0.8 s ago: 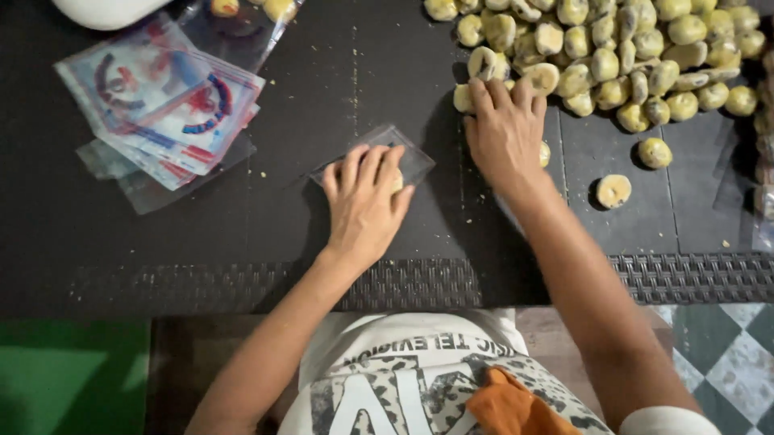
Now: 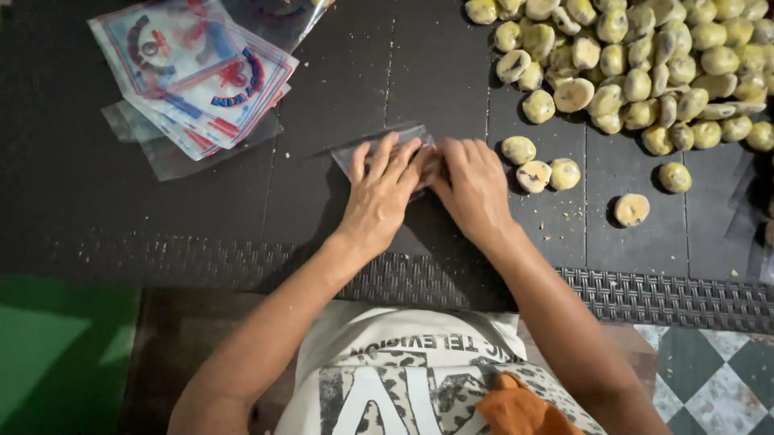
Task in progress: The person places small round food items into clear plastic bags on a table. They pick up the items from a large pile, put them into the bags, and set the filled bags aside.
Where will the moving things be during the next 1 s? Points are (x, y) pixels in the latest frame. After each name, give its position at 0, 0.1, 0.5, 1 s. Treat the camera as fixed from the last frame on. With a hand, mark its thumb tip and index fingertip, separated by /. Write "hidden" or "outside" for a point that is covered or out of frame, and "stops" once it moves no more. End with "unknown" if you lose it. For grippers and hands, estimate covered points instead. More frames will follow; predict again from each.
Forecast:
clear printed plastic bag with round pastries: (387, 160) (382, 156) (374, 146) (370, 130)
round yellow pastry: hidden (422, 147) (408, 147) (398, 105)
left hand: (417, 178)/(427, 149) (407, 178)/(420, 151) (376, 171)/(380, 158) (339, 164)/(351, 127)
right hand: (425, 181)/(444, 152) (421, 181)/(433, 154) (417, 168)/(420, 169) (412, 176)/(405, 121)

